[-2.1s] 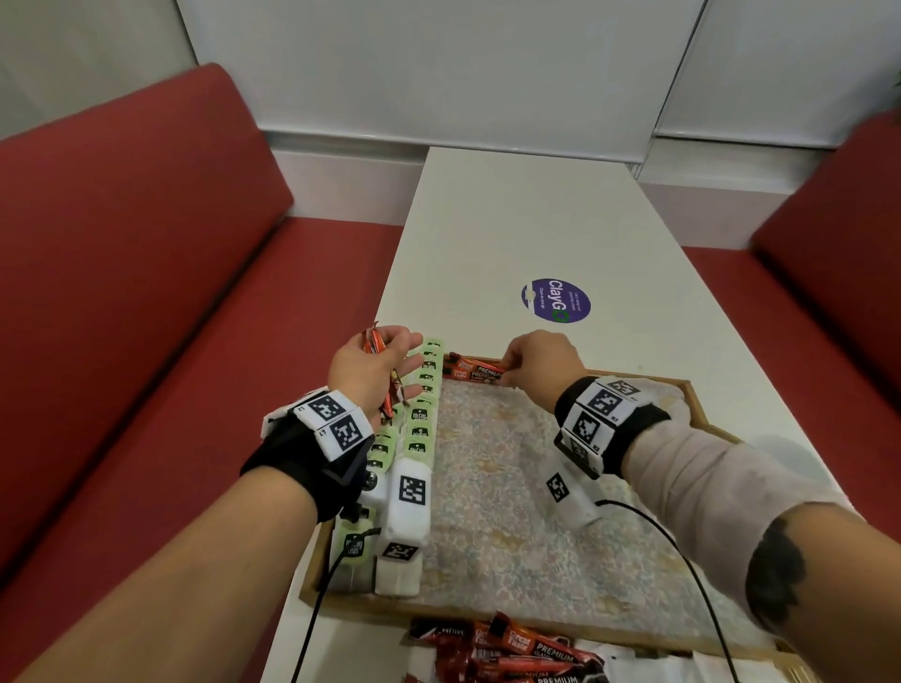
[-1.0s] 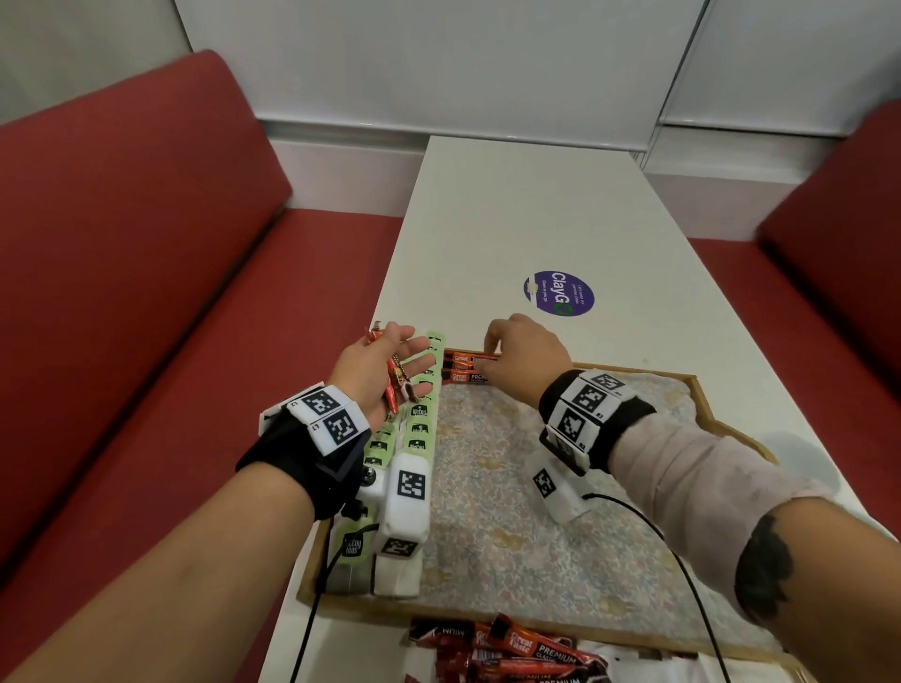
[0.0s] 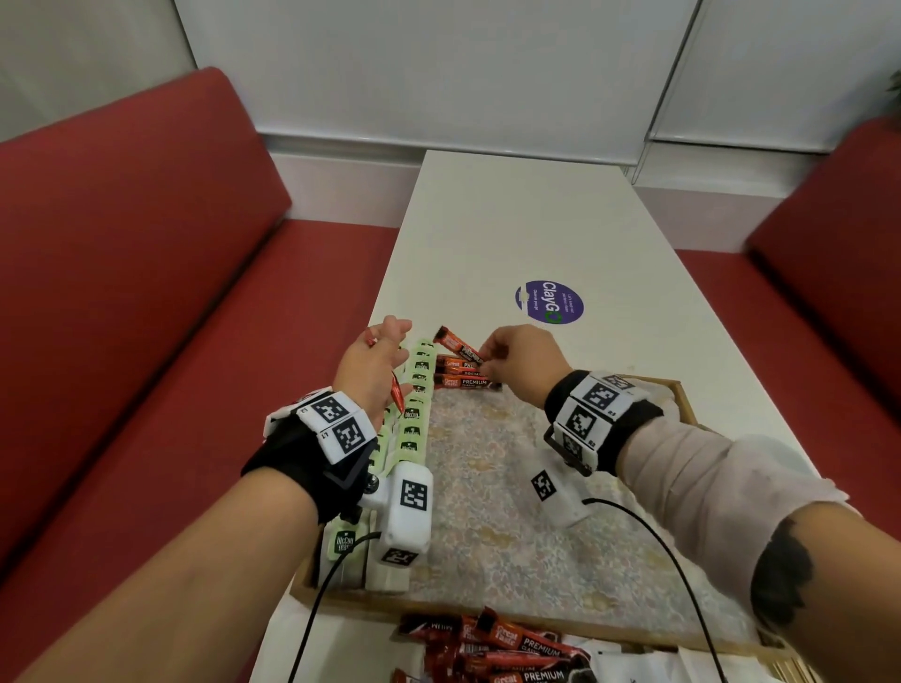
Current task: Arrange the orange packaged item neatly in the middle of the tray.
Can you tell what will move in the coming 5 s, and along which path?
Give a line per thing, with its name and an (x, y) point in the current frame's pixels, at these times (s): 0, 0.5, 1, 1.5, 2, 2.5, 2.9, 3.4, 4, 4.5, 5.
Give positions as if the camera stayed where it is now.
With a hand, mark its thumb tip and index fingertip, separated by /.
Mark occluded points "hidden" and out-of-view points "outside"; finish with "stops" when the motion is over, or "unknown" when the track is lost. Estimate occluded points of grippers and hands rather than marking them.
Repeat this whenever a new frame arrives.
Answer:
orange coffee stick sachet: (462, 348) (461, 390) stops
orange coffee stick sachet: (393, 380) (389, 384) (389, 382) (411, 371) (426, 354) (459, 388) (460, 397) stops
left hand: (393, 316)/(414, 324) (390, 319)/(411, 329) (394, 320)/(413, 331) (395, 308)/(429, 343) (426, 324)/(424, 341) (420, 349)/(413, 341) (417, 353)/(409, 341) (417, 354)/(408, 342) (419, 356)/(410, 344) (430, 362)/(421, 350) (457, 451)/(452, 438)
right hand: (483, 368)/(481, 363) (495, 390)/(487, 383) (484, 383)/(482, 378) (399, 408)/(431, 379) (446, 370)/(445, 363) (482, 394)/(484, 386) (486, 401)/(489, 397) (489, 396)/(490, 390) (473, 397)/(485, 395) (480, 402)/(496, 397) (478, 470)/(500, 466)

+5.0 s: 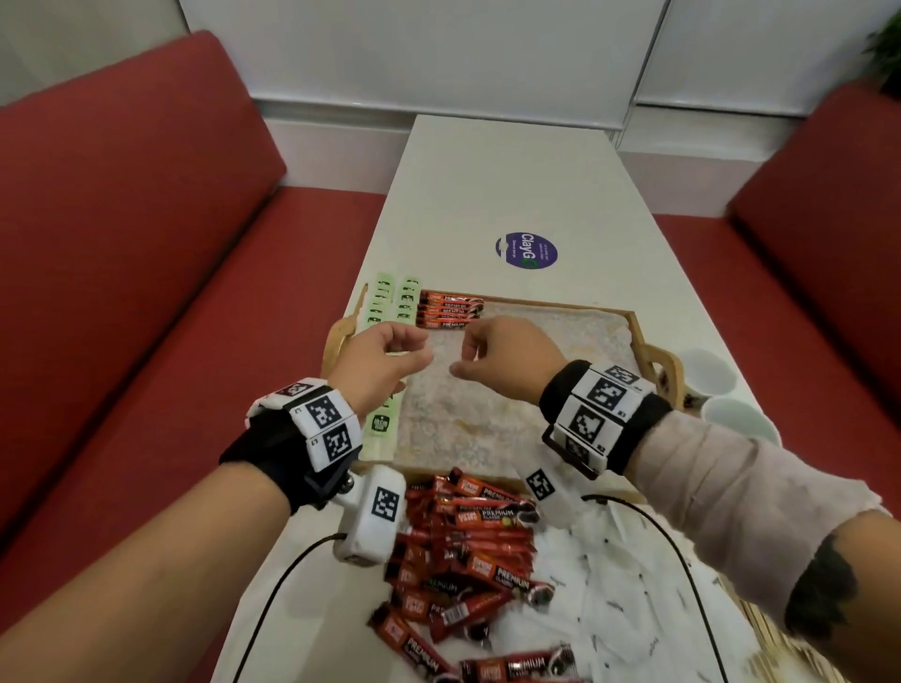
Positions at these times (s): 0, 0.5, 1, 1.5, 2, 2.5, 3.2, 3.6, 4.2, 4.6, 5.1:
orange coffee stick sachet: hidden hidden hidden hidden hidden (484, 498) (469, 397) (447, 359) (434, 282) (446, 330) (444, 333)
orange coffee stick sachet: hidden hidden hidden hidden (453, 519) (431, 426) (396, 385) (398, 357) (373, 303) (347, 289) (347, 296)
left hand: (431, 347)/(427, 335) (452, 477)/(455, 460) (438, 558)/(433, 514) (439, 575)/(429, 531) (440, 577)/(422, 533) (484, 423)/(464, 404) (439, 353)/(423, 375) (449, 358)/(419, 353) (412, 283)/(388, 290) (381, 272)/(359, 275) (382, 276)/(359, 278)
right hand: (449, 365)/(468, 362) (467, 566)/(475, 499) (472, 568)/(474, 494) (486, 541)/(471, 504) (489, 520)/(476, 498) (431, 456)/(435, 440) (432, 320)/(451, 347) (432, 286)/(445, 301) (446, 310)/(450, 311) (473, 332)/(473, 326) (469, 333)/(470, 324)

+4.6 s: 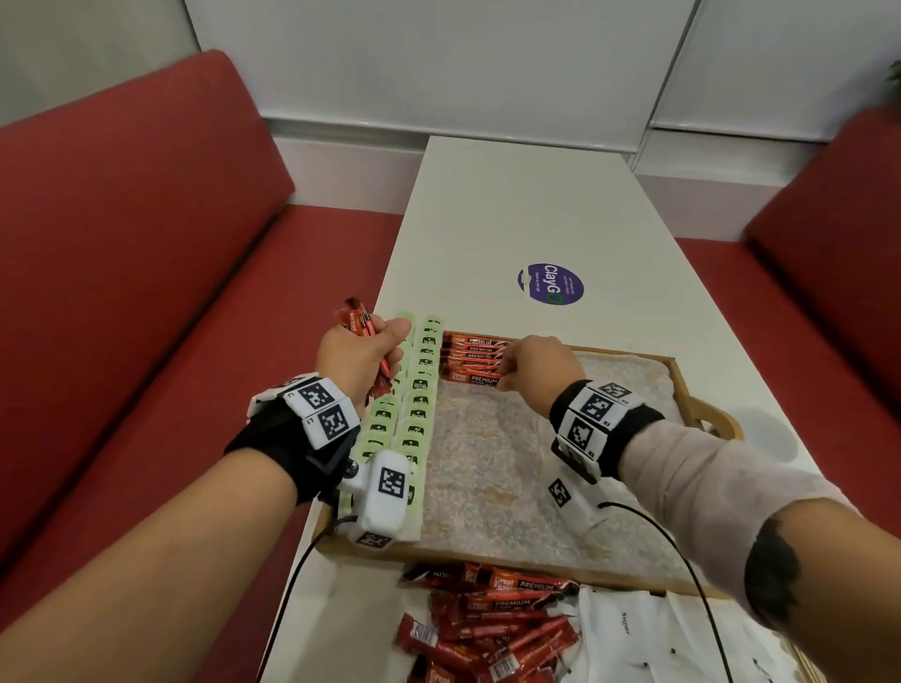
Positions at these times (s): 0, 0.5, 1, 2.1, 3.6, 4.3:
orange coffee stick sachet: (369, 342) (369, 347) (372, 348) (401, 362) (442, 383) (440, 375)
left hand: (406, 322)/(383, 327) (406, 325)/(382, 328) (412, 315)/(390, 330) (411, 325)/(415, 332) (463, 355)/(455, 372) (459, 346)/(462, 362)
right hand: (503, 383)/(503, 376) (497, 382)/(498, 371) (484, 380)/(488, 361) (499, 383)/(494, 384) (494, 374)/(495, 370) (481, 370)/(488, 356)

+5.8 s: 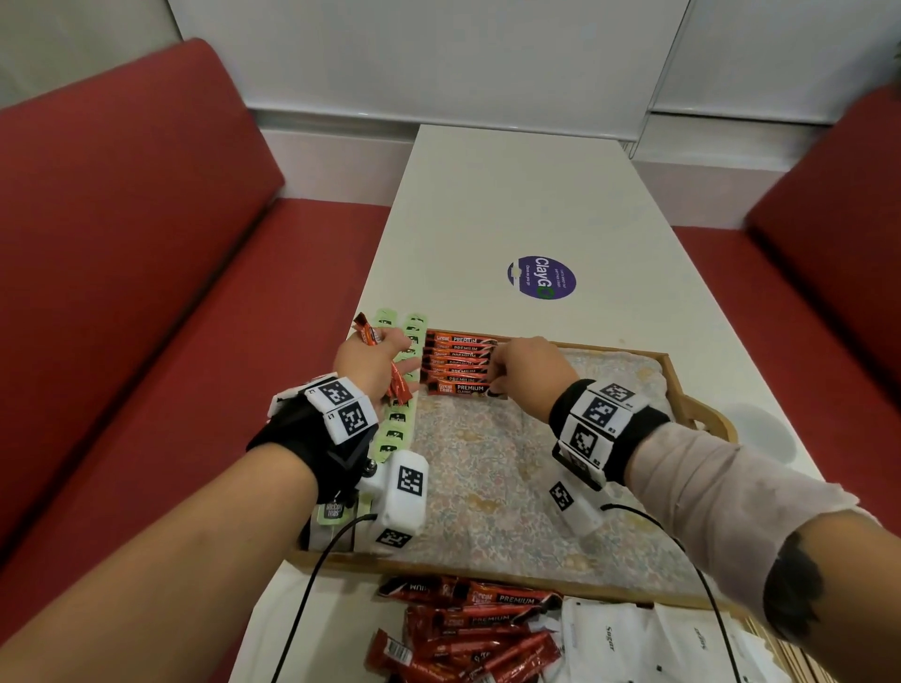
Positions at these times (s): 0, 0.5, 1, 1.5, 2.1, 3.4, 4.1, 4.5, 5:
orange coffee stick sachet: hidden hidden hidden (420, 372) (422, 333) (453, 393) stops
orange coffee stick sachet: (383, 359) (387, 360) (396, 367) (393, 353) (380, 358) (376, 357) (381, 361) (393, 377) (425, 361)
left hand: (402, 330)/(403, 333) (408, 332)/(408, 335) (409, 329)/(414, 337) (409, 320)/(424, 339) (405, 319)/(415, 323) (403, 328)/(403, 338) (406, 320)/(407, 342) (383, 321)/(416, 339) (403, 318)/(419, 324)
right hand: (498, 384)/(492, 383) (486, 383)/(486, 384) (473, 385)/(475, 371) (413, 392)/(422, 363) (455, 350)/(442, 344) (479, 395)/(484, 389) (466, 395)/(481, 388) (454, 377)/(470, 375) (435, 344)/(435, 381)

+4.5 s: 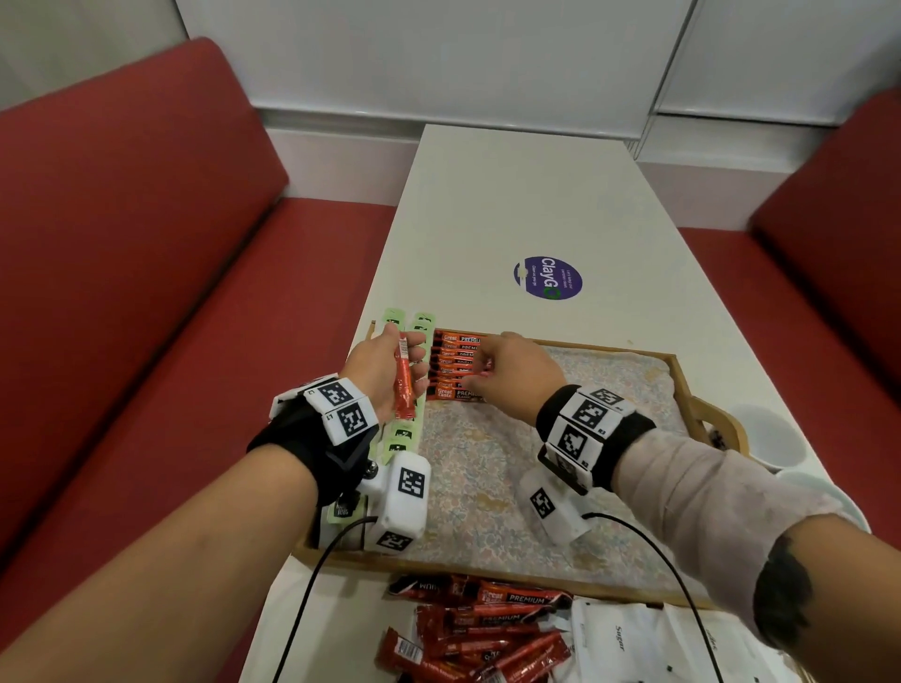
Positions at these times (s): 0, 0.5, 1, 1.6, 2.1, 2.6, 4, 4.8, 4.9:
orange coffee stick sachet: (404, 376) (436, 359) (456, 366) (466, 394) (466, 399) (464, 401) (469, 427) stops
bunch of orange coffee sachets: hidden hidden hidden hidden hidden hidden (504, 670) outside outside
left hand: (392, 321)/(426, 338) (413, 317)/(429, 323) (435, 354)/(438, 343) (434, 392)/(454, 375) (437, 399)/(447, 376) (437, 402)/(448, 382) outside/(493, 660) outside outside/(483, 670)
right hand: (462, 377)/(479, 375) (445, 343)/(445, 381) (452, 386)/(464, 363) (480, 408)/(490, 392) (500, 405)/(497, 397) (491, 405)/(497, 397) outside outside outside

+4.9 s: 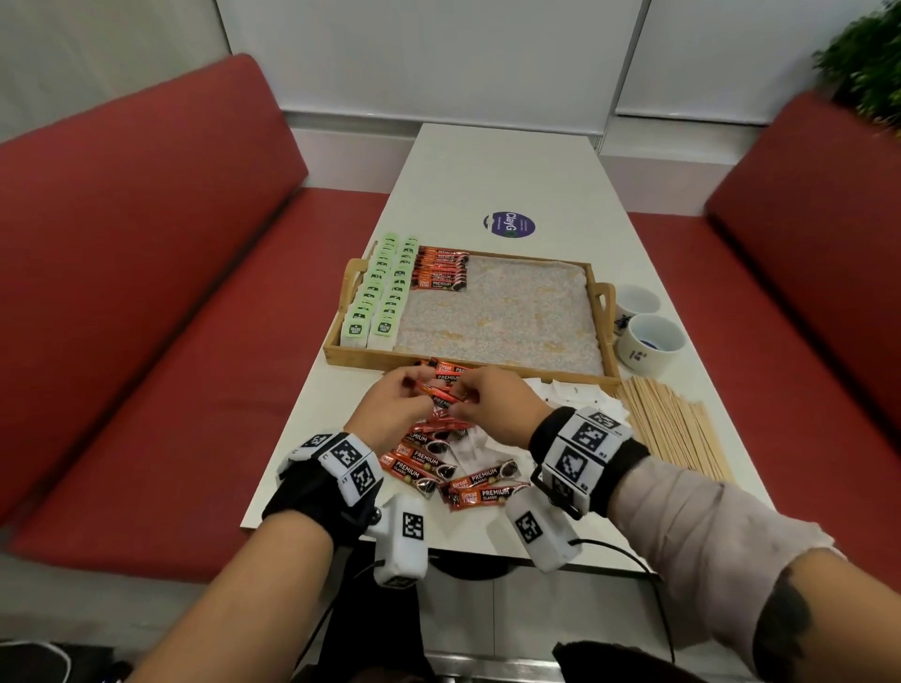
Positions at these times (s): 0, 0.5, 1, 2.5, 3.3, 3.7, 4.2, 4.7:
bunch of orange coffee sachets: (438, 394) (412, 386) (407, 405) (357, 426) (354, 441) (355, 436) (371, 409) (399, 347)
small bunch of orange coffee sachets: hidden hidden hidden (409, 457) (395, 449) (400, 433) (403, 362) (417, 320)
left hand: (426, 405)/(433, 372) (419, 385)/(429, 379) (410, 404)/(421, 391) (365, 394)/(374, 413) (362, 406)/(364, 429) (366, 393)/(368, 418) (394, 355)/(400, 369) (424, 311)/(429, 322)
right hand: (447, 408)/(454, 409) (465, 491)/(461, 453) (481, 499)/(477, 471) (417, 472)/(429, 428) (407, 460)/(422, 443) (415, 449)/(427, 445) (400, 389)/(411, 384) (415, 344)/(426, 336)

